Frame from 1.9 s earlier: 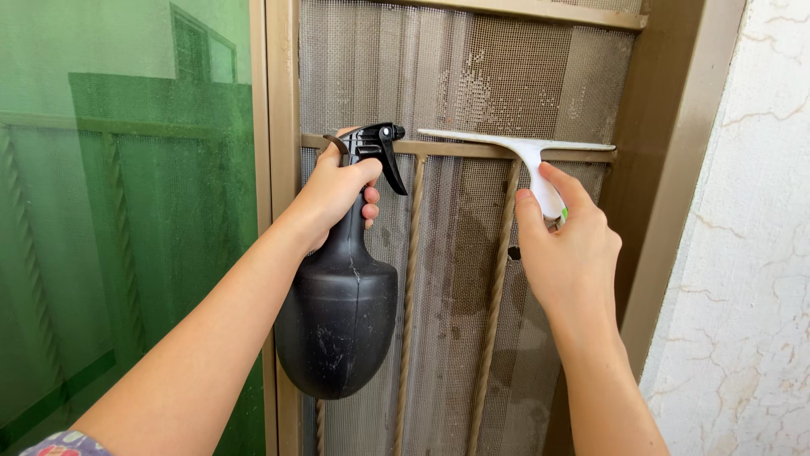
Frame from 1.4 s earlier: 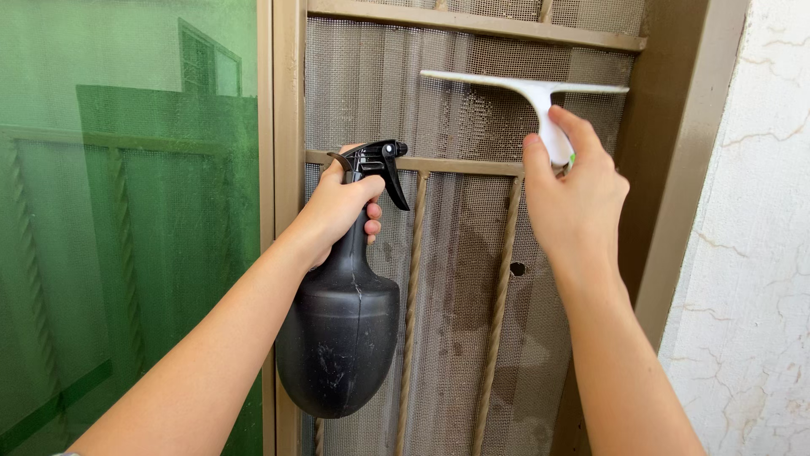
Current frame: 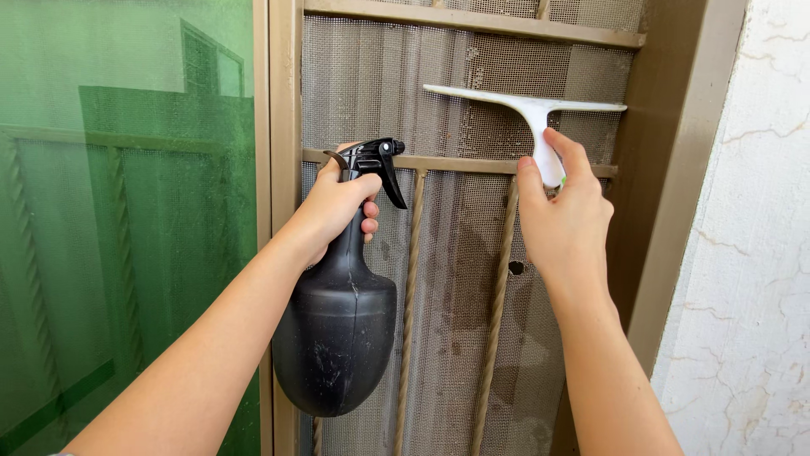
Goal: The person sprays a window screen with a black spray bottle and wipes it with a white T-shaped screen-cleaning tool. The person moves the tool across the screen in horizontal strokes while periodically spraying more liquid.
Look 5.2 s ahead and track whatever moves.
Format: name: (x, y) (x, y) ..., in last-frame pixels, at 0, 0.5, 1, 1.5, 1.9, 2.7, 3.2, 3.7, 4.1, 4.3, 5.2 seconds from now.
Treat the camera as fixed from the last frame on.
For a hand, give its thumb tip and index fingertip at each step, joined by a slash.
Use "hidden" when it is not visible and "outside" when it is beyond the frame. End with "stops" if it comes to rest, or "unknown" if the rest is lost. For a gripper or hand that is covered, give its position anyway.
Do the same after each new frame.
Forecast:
white T-shaped screen-cleaning tool: (537, 122) (531, 156) (529, 180) (531, 153) (542, 95) (540, 73) (540, 72) (540, 86) (538, 104) (535, 116) (528, 163)
right hand: (527, 163)/(551, 135) (521, 199)/(546, 172) (522, 220)/(544, 195) (522, 195)/(549, 165) (532, 138)/(557, 109) (530, 117)/(554, 88) (528, 116)/(552, 87) (528, 136)/(551, 106) (527, 154)/(548, 123) (524, 166)/(546, 136) (517, 213)/(540, 183)

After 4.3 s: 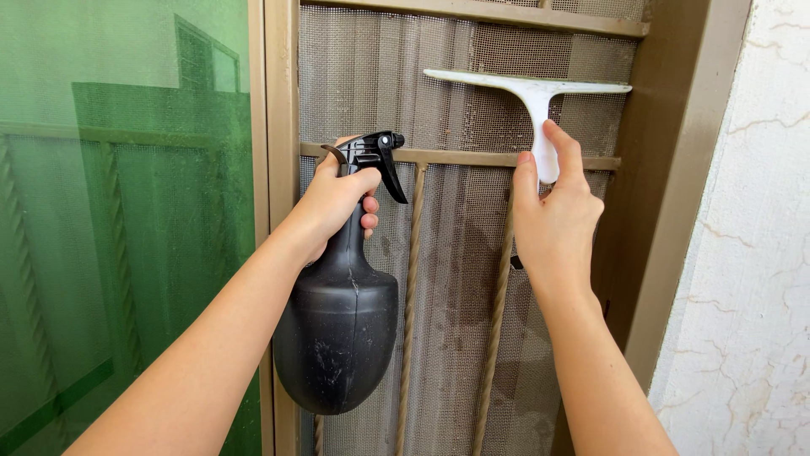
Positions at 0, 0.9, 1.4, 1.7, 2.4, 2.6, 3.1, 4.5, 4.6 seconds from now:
white T-shaped screen-cleaning tool: (538, 106) (531, 155) (530, 169) (537, 120) (545, 68) (546, 61) (545, 63) (530, 143) (530, 146)
right hand: (527, 158)/(549, 127) (520, 206)/(543, 175) (520, 221)/(542, 194) (526, 173)/(550, 140) (535, 118)/(558, 86) (535, 107)/(559, 78) (534, 109)/(558, 80) (520, 194)/(544, 163) (520, 201)/(542, 170)

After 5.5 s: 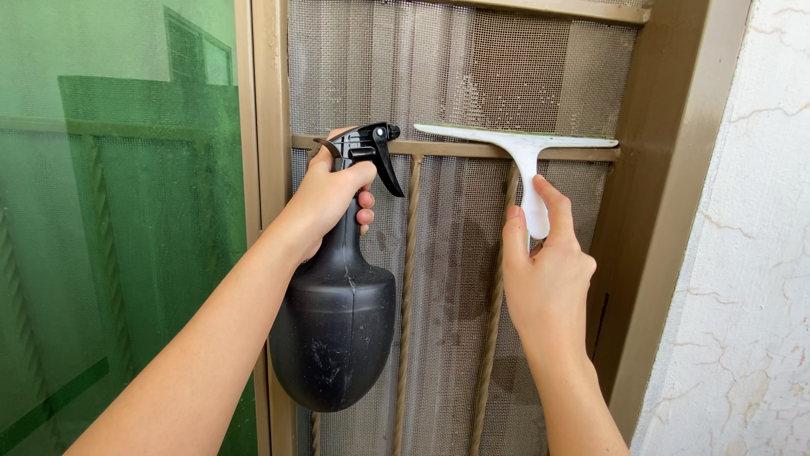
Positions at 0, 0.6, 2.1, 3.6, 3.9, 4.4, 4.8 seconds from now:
white T-shaped screen-cleaning tool: (525, 160) (526, 163) (535, 161) (525, 190) (531, 177) (528, 188) (527, 194)
right hand: (516, 213)/(540, 183) (519, 214)/(542, 185) (533, 190)/(556, 164) (517, 248)/(542, 218) (523, 234)/(546, 205) (520, 245)/(543, 215) (522, 253)/(545, 223)

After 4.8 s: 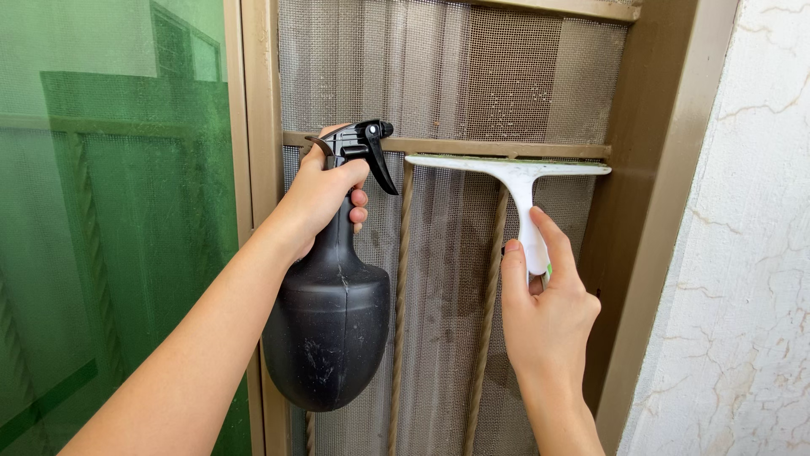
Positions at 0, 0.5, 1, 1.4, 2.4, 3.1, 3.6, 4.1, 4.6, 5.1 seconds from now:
white T-shaped screen-cleaning tool: (520, 189) (520, 172) (516, 185) (521, 169) (515, 193) (515, 195) (516, 199) (514, 221) (510, 185) (470, 90)
right hand: (515, 248)/(538, 218) (513, 227)/(536, 198) (510, 244)/(533, 215) (514, 225)/(537, 195) (507, 251)/(529, 221) (518, 253)/(534, 222) (518, 257)/(535, 227) (517, 277)/(533, 248) (510, 246)/(529, 214) (459, 150)/(486, 114)

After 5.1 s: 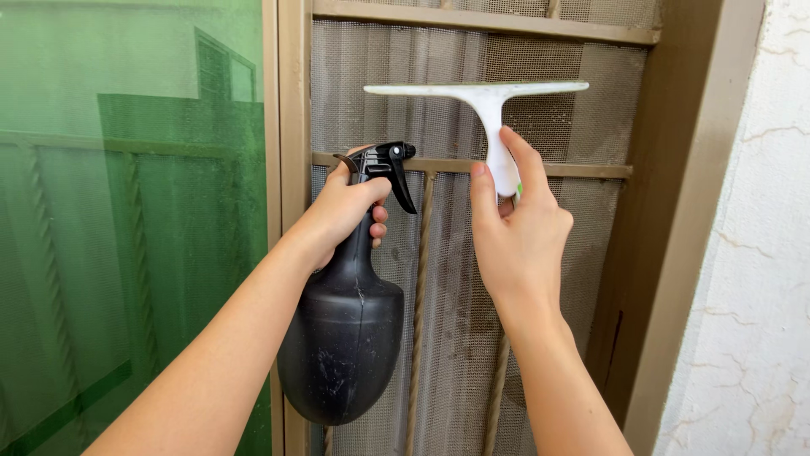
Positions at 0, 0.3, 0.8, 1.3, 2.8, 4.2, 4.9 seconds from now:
white T-shaped screen-cleaning tool: (490, 113) (470, 78) (466, 58) (465, 57) (463, 103) (459, 162) (477, 129)
right hand: (479, 169)/(505, 135) (455, 130)/(484, 98) (447, 109)/(481, 78) (437, 102)/(473, 73) (441, 146)/(470, 111) (437, 183)/(466, 160) (466, 158)/(490, 137)

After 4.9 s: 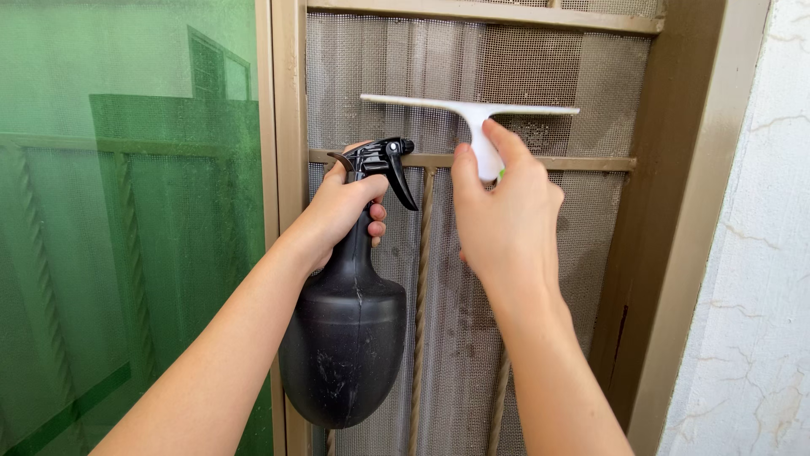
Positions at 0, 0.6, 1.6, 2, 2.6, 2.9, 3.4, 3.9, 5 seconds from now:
white T-shaped screen-cleaning tool: (477, 124) (496, 82) (494, 119) (494, 142) (495, 164) (496, 166) (535, 131) (535, 137) (522, 173)
left hand: (384, 189)/(379, 147) (388, 187)/(384, 156) (386, 187)/(380, 166) (384, 191)/(379, 147) (386, 190)/(380, 157) (384, 193)/(377, 147) (384, 191)/(378, 145) (384, 191)/(378, 145) (377, 192)/(371, 145)
right hand: (466, 154)/(490, 132) (484, 112)/(507, 86) (487, 166)/(507, 145) (486, 182)/(507, 158) (479, 193)/(504, 171) (482, 189)/(506, 174) (527, 163)/(546, 137) (529, 174)/(545, 148) (514, 208)/(535, 190)

